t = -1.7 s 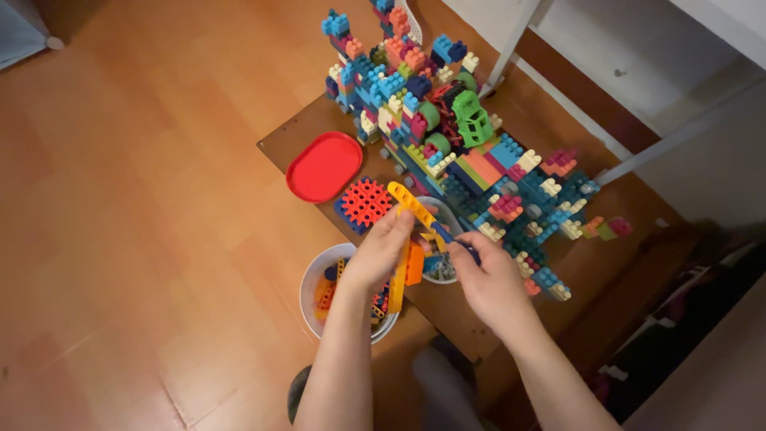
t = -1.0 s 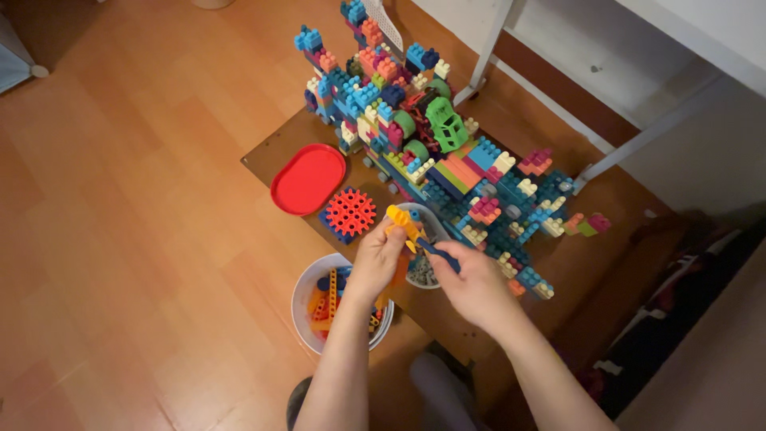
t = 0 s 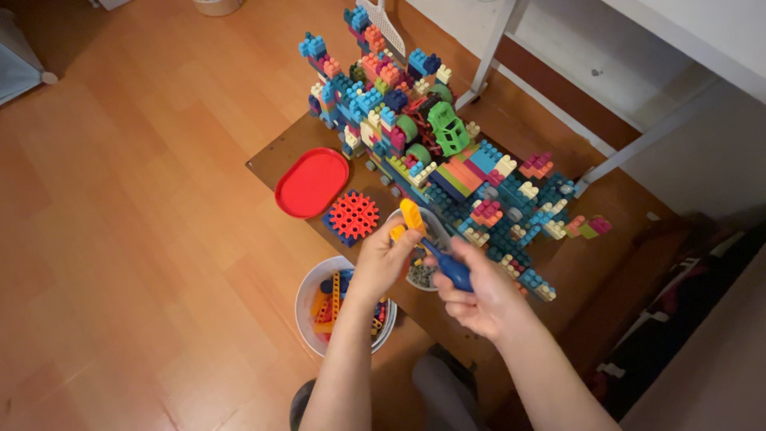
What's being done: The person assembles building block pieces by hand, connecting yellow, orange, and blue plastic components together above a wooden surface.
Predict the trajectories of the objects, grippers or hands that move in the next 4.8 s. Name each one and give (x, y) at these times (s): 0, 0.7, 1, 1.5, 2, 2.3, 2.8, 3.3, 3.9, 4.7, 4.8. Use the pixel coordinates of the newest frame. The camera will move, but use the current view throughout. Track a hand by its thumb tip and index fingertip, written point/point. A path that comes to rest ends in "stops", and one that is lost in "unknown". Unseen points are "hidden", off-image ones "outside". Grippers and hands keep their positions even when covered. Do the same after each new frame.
dark blue toy screwdriver: (450, 266) (435, 251) (437, 245) (435, 251) (442, 268) (449, 263) (441, 252) (444, 248) (450, 247) (381, 273) (377, 281)
long yellow beam with orange block: (399, 242) (403, 252) (401, 278) (399, 274) (401, 267) (396, 277) (399, 276) (405, 281) (380, 291) (309, 300) (319, 297)
short yellow perforated beam: (413, 218) (418, 218) (417, 214) (409, 213) (425, 225) (420, 227) (424, 217) (424, 215) (433, 240) (356, 303) (356, 303)
light blue connector piece: hidden hidden hidden hidden hidden hidden hidden hidden (403, 287) (339, 287) (347, 286)
left hand: (417, 232)/(421, 229) (421, 232)/(425, 233) (422, 232)/(429, 237) (413, 229)/(425, 231) (423, 246)/(428, 240) (420, 246)/(426, 243) (424, 239)/(423, 230) (428, 235)/(425, 233) (412, 257)/(413, 248) (258, 235)/(301, 237) (273, 229)/(317, 233)
right hand: (450, 246)/(440, 262) (436, 252)/(433, 269) (442, 256)/(451, 256) (447, 258)/(440, 254) (445, 260)/(438, 269) (435, 260)/(434, 258) (443, 259)/(448, 253) (426, 254)/(436, 239) (429, 241)/(428, 248) (366, 276)/(365, 287) (359, 288)/(359, 287)

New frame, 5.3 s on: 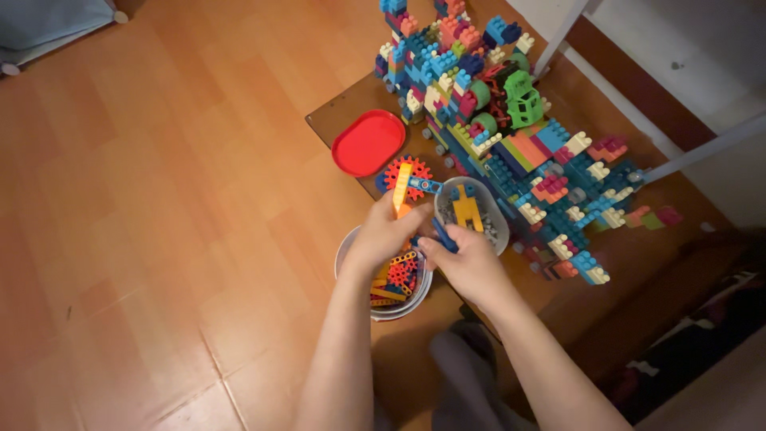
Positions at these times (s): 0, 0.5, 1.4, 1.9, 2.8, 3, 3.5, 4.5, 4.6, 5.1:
dark blue toy screwdriver: (444, 236) (446, 233) (467, 232) (471, 233) (466, 216) (469, 218) (477, 220) (465, 218) (465, 217) (488, 226)
long yellow beam with orange block: (400, 206) (400, 202) (381, 210) (393, 208) (399, 235) (407, 238) (422, 220) (427, 212) (428, 212) (458, 213)
light blue connector piece: (405, 239) (417, 236) (437, 229) (442, 229) hidden hidden hidden hidden hidden hidden
light blue connector piece: (424, 184) (424, 178) (406, 167) (415, 174) (436, 205) (444, 210) (440, 199) (430, 178) (432, 178) (472, 187)
left hand: (429, 208)/(427, 205) (418, 204)/(413, 200) (412, 196)/(400, 186) (425, 218)/(412, 195) (412, 201)/(420, 210) (429, 213)/(442, 213) (443, 225)/(445, 222) (449, 216)/(418, 163) (452, 219)/(420, 165) (470, 221)/(460, 161)
right hand: (420, 240)/(420, 241) (424, 240)/(428, 243) (438, 238)/(434, 223) (437, 237)/(447, 220) (442, 216)/(438, 220) (447, 221)/(442, 226) (456, 220)/(449, 217) (465, 233)/(453, 215) (469, 232)/(455, 217) (493, 228)/(487, 241)

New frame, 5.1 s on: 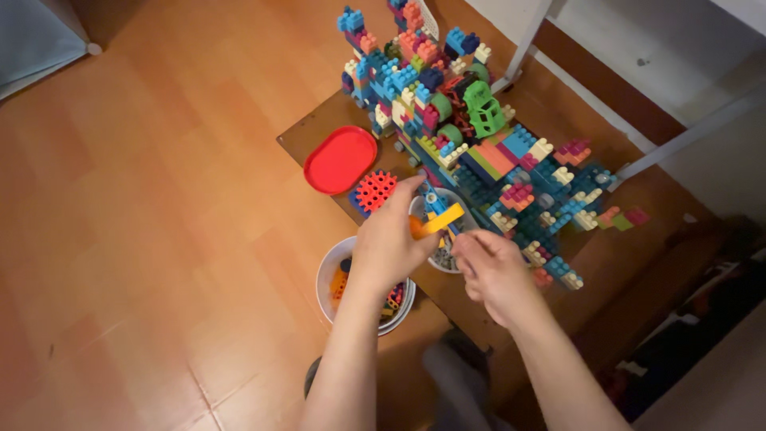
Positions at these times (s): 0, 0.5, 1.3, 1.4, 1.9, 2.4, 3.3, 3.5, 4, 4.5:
dark blue toy screwdriver: (455, 237) (478, 247) (477, 233) (477, 230) (473, 244) (488, 231) (462, 242) (463, 243) (454, 240) (457, 239)
long yellow beam with orange block: (423, 227) (437, 221) (439, 224) (439, 222) (430, 224) (439, 238) (426, 274) (426, 263) (426, 252) (436, 237)
light blue connector piece: (433, 201) (445, 198) (442, 202) (440, 200) (426, 202) (445, 215) (449, 234) (449, 234) (445, 235) hidden
left hand: (435, 234)/(420, 176) (450, 229)/(428, 178) (451, 231)/(428, 187) (451, 228)/(424, 188) (440, 229)/(409, 193) (454, 247)/(433, 203) (446, 236)/(449, 243) (439, 226)/(445, 236) (438, 230)/(430, 234) (446, 236)/(435, 229)
right hand: (460, 239)/(456, 252) (477, 227)/(465, 240) (477, 237)/(482, 228) (478, 235)/(484, 228) (467, 251)/(475, 241) (475, 231)/(477, 227) (455, 245)/(465, 241) (454, 244)/(464, 242) (454, 246)/(459, 234) (460, 243)/(457, 239)

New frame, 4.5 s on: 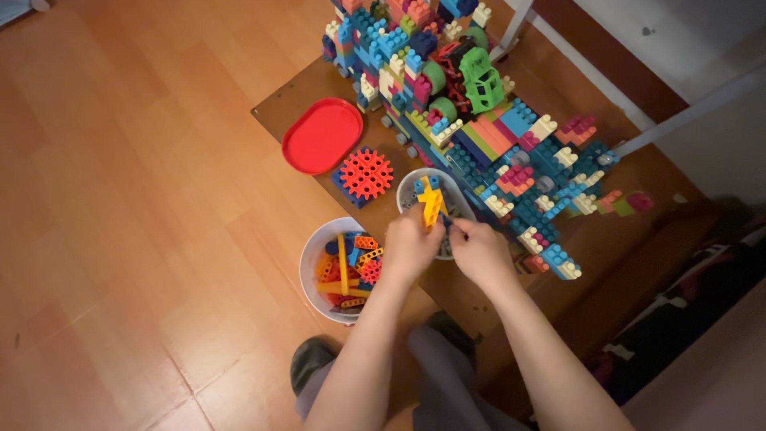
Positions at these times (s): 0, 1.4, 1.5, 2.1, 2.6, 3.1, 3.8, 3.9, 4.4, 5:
dark blue toy screwdriver: (451, 221) (452, 227) (452, 228) (457, 226) (461, 225) (455, 222) hidden hidden hidden (422, 230)
long yellow beam with orange block: (429, 220) (426, 231) (423, 229) (428, 223) (425, 238) (420, 237) (429, 219) (432, 220) (419, 239) (363, 248)
light blue connector piece: hidden hidden hidden hidden (446, 223) (444, 222) hidden hidden hidden (408, 225)
left hand: (440, 220)/(428, 211) (440, 218)/(427, 220) (441, 217)/(428, 220) (442, 218)/(434, 218) (438, 214)/(433, 212) (438, 212)/(438, 212) (446, 217)/(439, 213) (447, 217)/(439, 214) (434, 214)/(427, 215) (364, 207)/(383, 217)
right hand: (454, 227)/(451, 222) (449, 228)/(447, 233) (444, 227)/(445, 230) (447, 230)/(450, 232) (454, 225)/(454, 222) (453, 227)/(448, 232) (453, 228)/(453, 230) (453, 225)/(454, 229) (459, 229)/(459, 225) (406, 235)/(411, 235)

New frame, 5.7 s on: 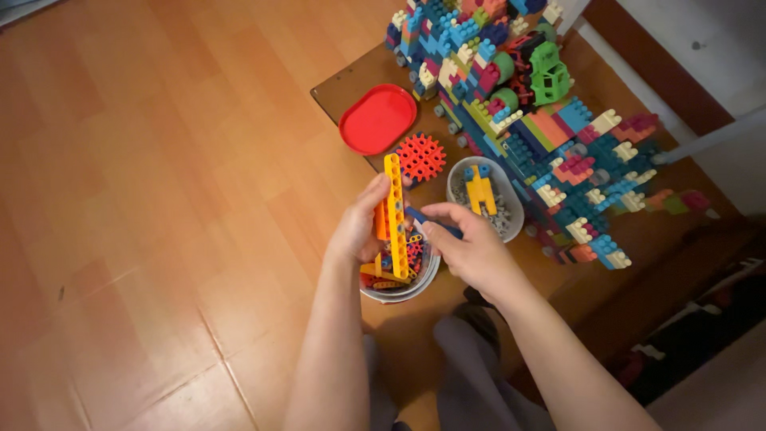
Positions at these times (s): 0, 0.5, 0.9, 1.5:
dark blue toy screwdriver: (431, 223) (466, 221) (486, 218) (488, 216)
long yellow beam with orange block: (393, 217) (426, 201) (450, 198) (443, 193)
left hand: (385, 178)/(403, 182) (413, 162)/(427, 170) (429, 162)/(455, 174) (424, 158)/(455, 169)
right hand: (426, 228)/(420, 216) (433, 235)/(450, 235) (457, 232)/(450, 219) (464, 222)/(456, 208)

